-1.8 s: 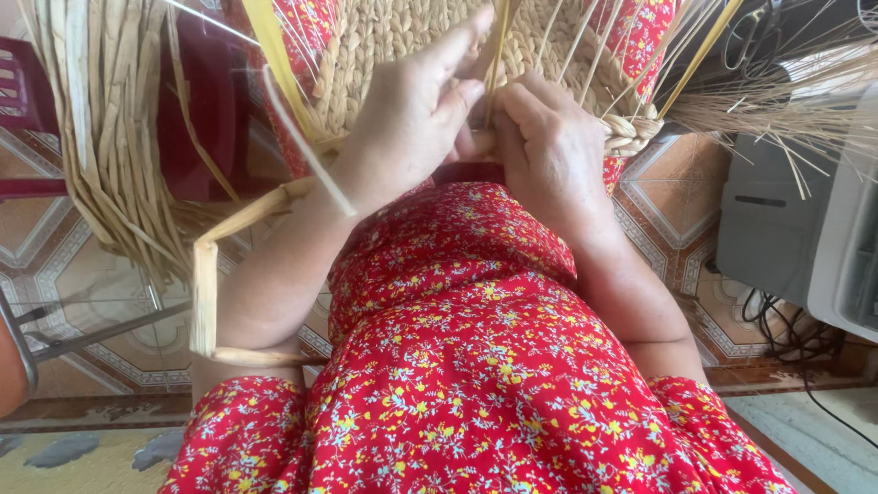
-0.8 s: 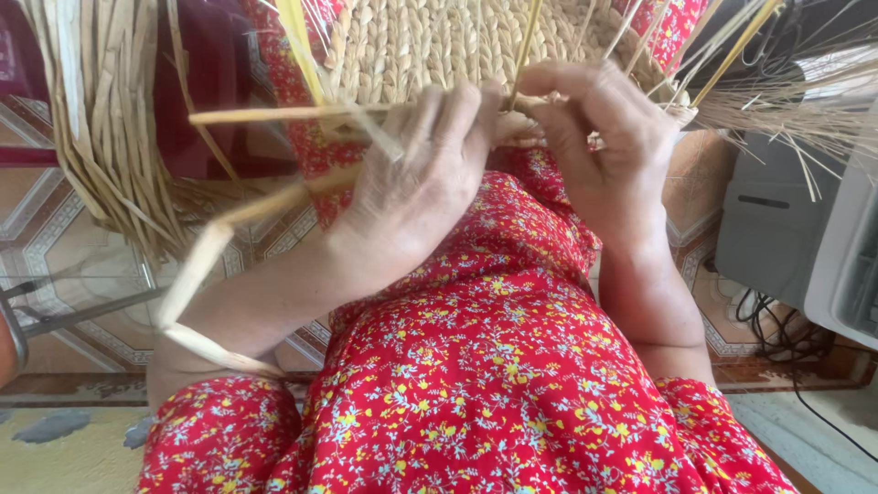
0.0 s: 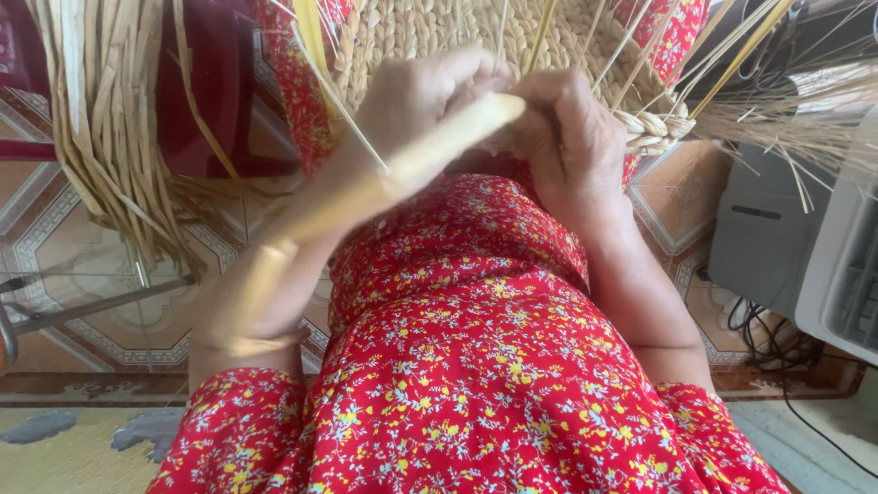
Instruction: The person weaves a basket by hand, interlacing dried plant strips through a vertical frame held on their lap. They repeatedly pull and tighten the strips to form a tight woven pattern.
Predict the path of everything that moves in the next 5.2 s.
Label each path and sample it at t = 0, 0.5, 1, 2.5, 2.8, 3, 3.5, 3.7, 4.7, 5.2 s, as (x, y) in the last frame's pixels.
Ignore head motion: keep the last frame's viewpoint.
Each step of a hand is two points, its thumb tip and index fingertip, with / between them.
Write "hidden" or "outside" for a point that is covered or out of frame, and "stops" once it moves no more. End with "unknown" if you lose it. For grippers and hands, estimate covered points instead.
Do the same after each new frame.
woven basket with upright spokes: (494, 38) (488, 57) (481, 65) (450, 71) (462, 77) (478, 73) (459, 69) (459, 69) (504, 69) (507, 68)
long thick dried plant strip: (343, 206) (190, 179) (178, 174) (265, 212) (320, 208) (320, 208) (320, 208) (320, 208) (257, 147) (243, 143)
thin dried plant strip: (187, 82) (187, 82) (187, 82) (187, 82) (187, 82) (127, 96) (188, 233) (324, 234) (472, 133) hidden
left hand: (486, 105)/(502, 72) (446, 165)/(409, 89) (451, 142)/(451, 122) (333, 132)/(324, 128) unknown
right hand: (524, 103)/(524, 99) (500, 115)/(488, 106) (515, 108)/(528, 93) (488, 118)/(498, 109) (554, 145)/(553, 141) (559, 158)/(550, 163) (416, 240)/(398, 156) (445, 208)/(451, 177) (514, 140)/(521, 142) (489, 144)/(492, 143)

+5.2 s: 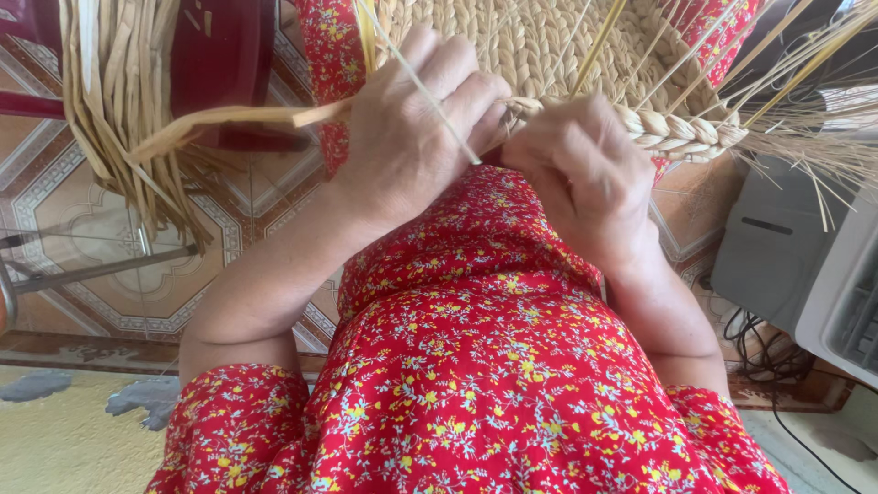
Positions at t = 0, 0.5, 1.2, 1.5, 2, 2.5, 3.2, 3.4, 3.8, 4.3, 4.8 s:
woven basket with upright spokes: (549, 58) (528, 50) (522, 53) (525, 46) (536, 32) (520, 52) (511, 49) (536, 57) (534, 50) (533, 44) (514, 53)
long thick dried plant strip: (274, 117) (277, 151) (280, 196) (354, 78) (362, 77) (170, 86) (326, 93) (345, 89) hidden hidden hidden
thin dried plant strip: hidden hidden hidden (410, 150) (416, 166) (422, 182) hidden hidden hidden hidden hidden
left hand: (508, 102)/(496, 93) (436, 139)/(455, 92) (447, 98)/(454, 93) (389, 158)/(365, 127) (460, 74)/(465, 70) (399, 221)/(355, 92) (432, 142)/(447, 94) (410, 140)/(424, 106) (444, 112)/(439, 104) (388, 88)/(410, 99) (406, 154)/(395, 124)
right hand: (521, 136)/(526, 135) (531, 91)/(542, 80) (488, 108)/(488, 99) (493, 96)/(495, 90) (513, 81)/(520, 76) (481, 97)/(475, 96) (503, 91)/(515, 84) (458, 139)/(466, 100) (465, 99)/(476, 86) (475, 93)/(482, 87) (445, 103)/(438, 81)

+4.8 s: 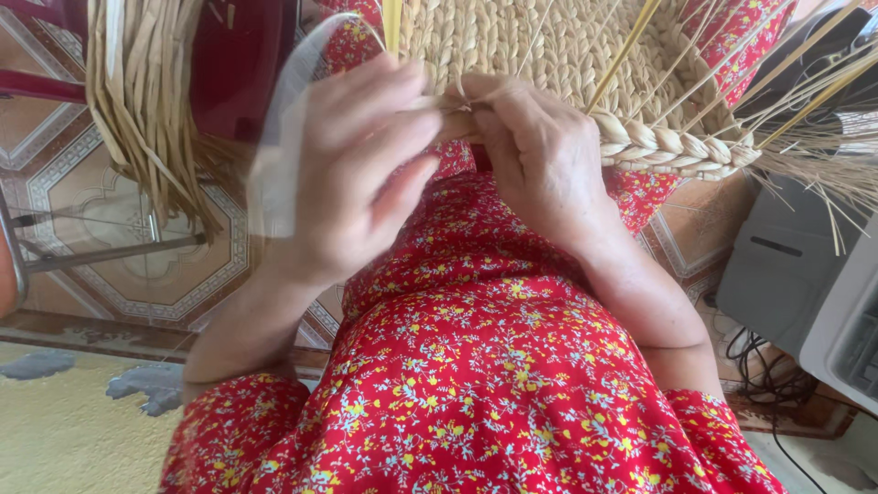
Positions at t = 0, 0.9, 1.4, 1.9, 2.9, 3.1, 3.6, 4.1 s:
woven basket with upright spokes: (556, 62) (566, 62) (565, 61) (545, 56) (535, 59) (553, 66) stops
left hand: (438, 156)/(435, 125) (472, 129)/(441, 121) (401, 65)/(404, 36) (407, 205)/(410, 201) (422, 124)/(424, 110) (402, 141)/(412, 109) (423, 140)/(404, 105) (424, 138)/(404, 108)
right hand: (475, 106)/(471, 84) (479, 102)/(485, 73) (484, 103)/(488, 71) (482, 107)/(472, 107) (498, 86)/(512, 74) (475, 137)/(478, 94) (466, 94)/(466, 81) (473, 89)/(472, 80)

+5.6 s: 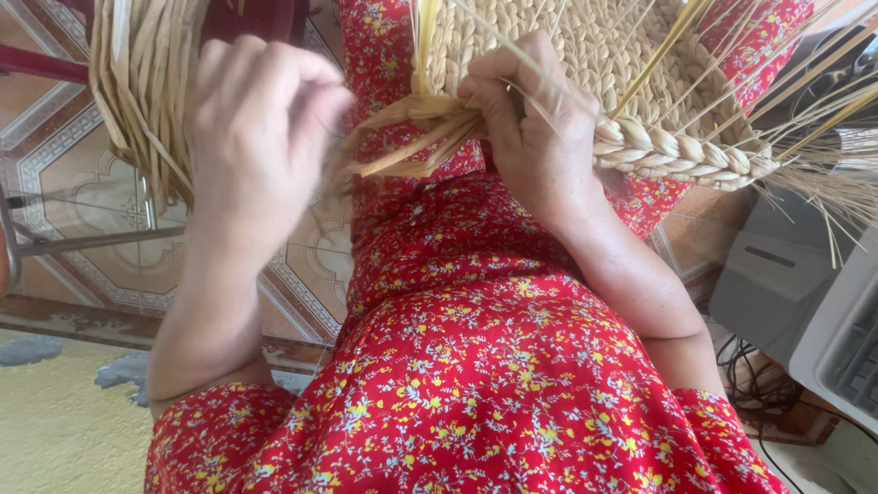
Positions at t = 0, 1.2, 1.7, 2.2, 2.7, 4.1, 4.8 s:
woven basket with upright spokes: (590, 69) (606, 61) (597, 62) (596, 57) (592, 59) (626, 68) (563, 54)
left hand: (378, 94)/(354, 64) (407, 23)/(420, 62) (417, 38)/(442, 24) (420, 41)/(440, 39) (353, 82)/(347, 69) (414, 57)/(413, 48) outside
right hand: (471, 67)/(479, 67) (485, 63)/(513, 55) (455, 55)/(463, 50) (443, 69)/(446, 66) (466, 83)/(464, 69) (450, 63)/(468, 55) (853, 123)/(862, 134)

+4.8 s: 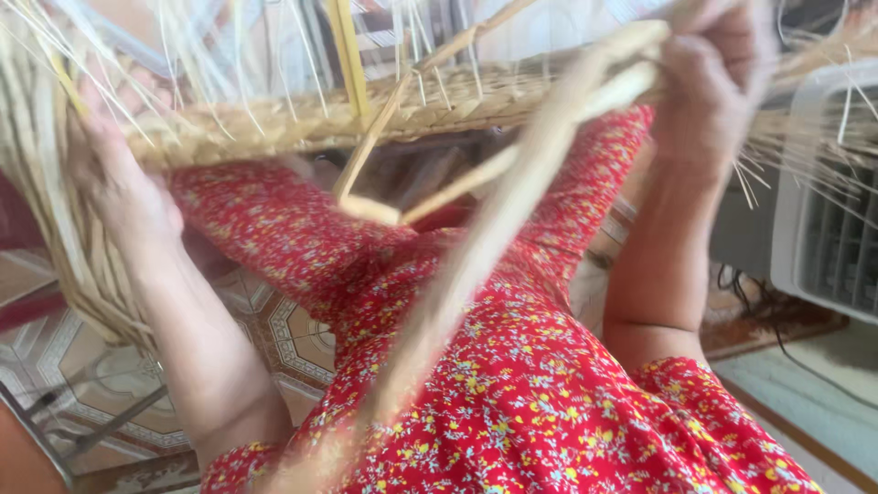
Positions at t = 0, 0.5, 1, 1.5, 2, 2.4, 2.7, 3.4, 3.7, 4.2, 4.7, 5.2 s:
woven basket with upright spokes: (391, 103) (382, 126) (373, 125) (383, 122) (400, 125) (375, 124) (357, 125) (360, 119) (361, 117) (359, 121) stops
left hand: (91, 127)/(82, 85) (177, 174)/(144, 151) (353, 259)/(353, 250) (133, 165)/(112, 126) (162, 180)/(124, 152) (495, 268)/(522, 249) (547, 83)/(552, 74) (502, 103)/(504, 97) (545, 127)/(521, 94) (542, 133)/(523, 126) (536, 109)/(530, 111) (533, 89)/(512, 79)
right hand: (678, 45)/(689, 52) (587, 108)/(588, 85) (586, 99)/(584, 85) (594, 97)/(590, 83) (605, 97)/(605, 80) (579, 85)/(583, 83) (585, 71)/(581, 67) (564, 85)/(565, 85) (563, 68)/(557, 66) (562, 66)/(557, 67) (564, 66)/(561, 67) (539, 104)/(546, 88)

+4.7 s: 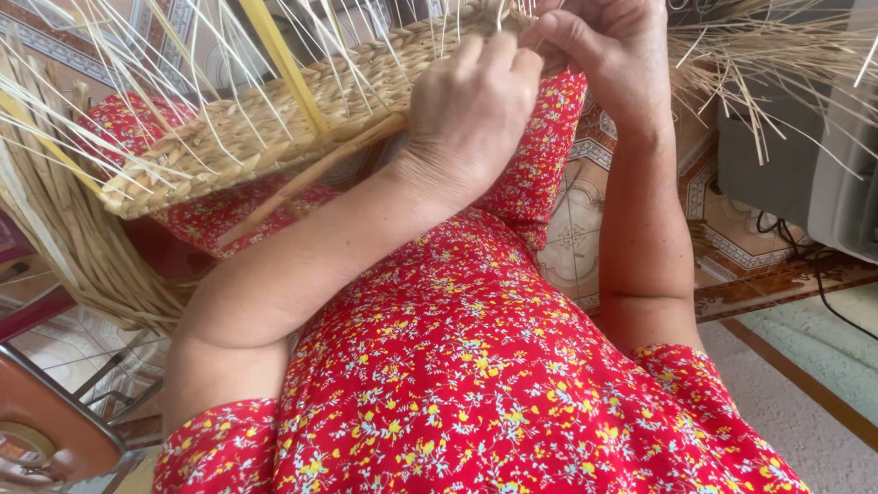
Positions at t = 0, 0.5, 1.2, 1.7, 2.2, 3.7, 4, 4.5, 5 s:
woven basket with upright spokes: (316, 107) (299, 113) (295, 118) (313, 108) (261, 128) (318, 105) (291, 118) (299, 120) (333, 107)
left hand: (515, 69)/(509, 73) (493, 53)/(465, 45) (478, 27)/(514, 13) (411, 129)/(400, 116) (450, 99)/(439, 85) (421, 127)/(429, 99) (464, 99)/(427, 90) (375, 46)/(449, 54) (410, 106)/(400, 95)
right hand: (544, 13)/(540, 15) (516, 64)/(520, 45) (525, 35)/(513, 28) (505, 33)/(511, 34) (495, 79)/(491, 55) (499, 85)/(487, 55) (472, 61)/(479, 53) (474, 59)/(474, 55) (466, 63)/(467, 57)

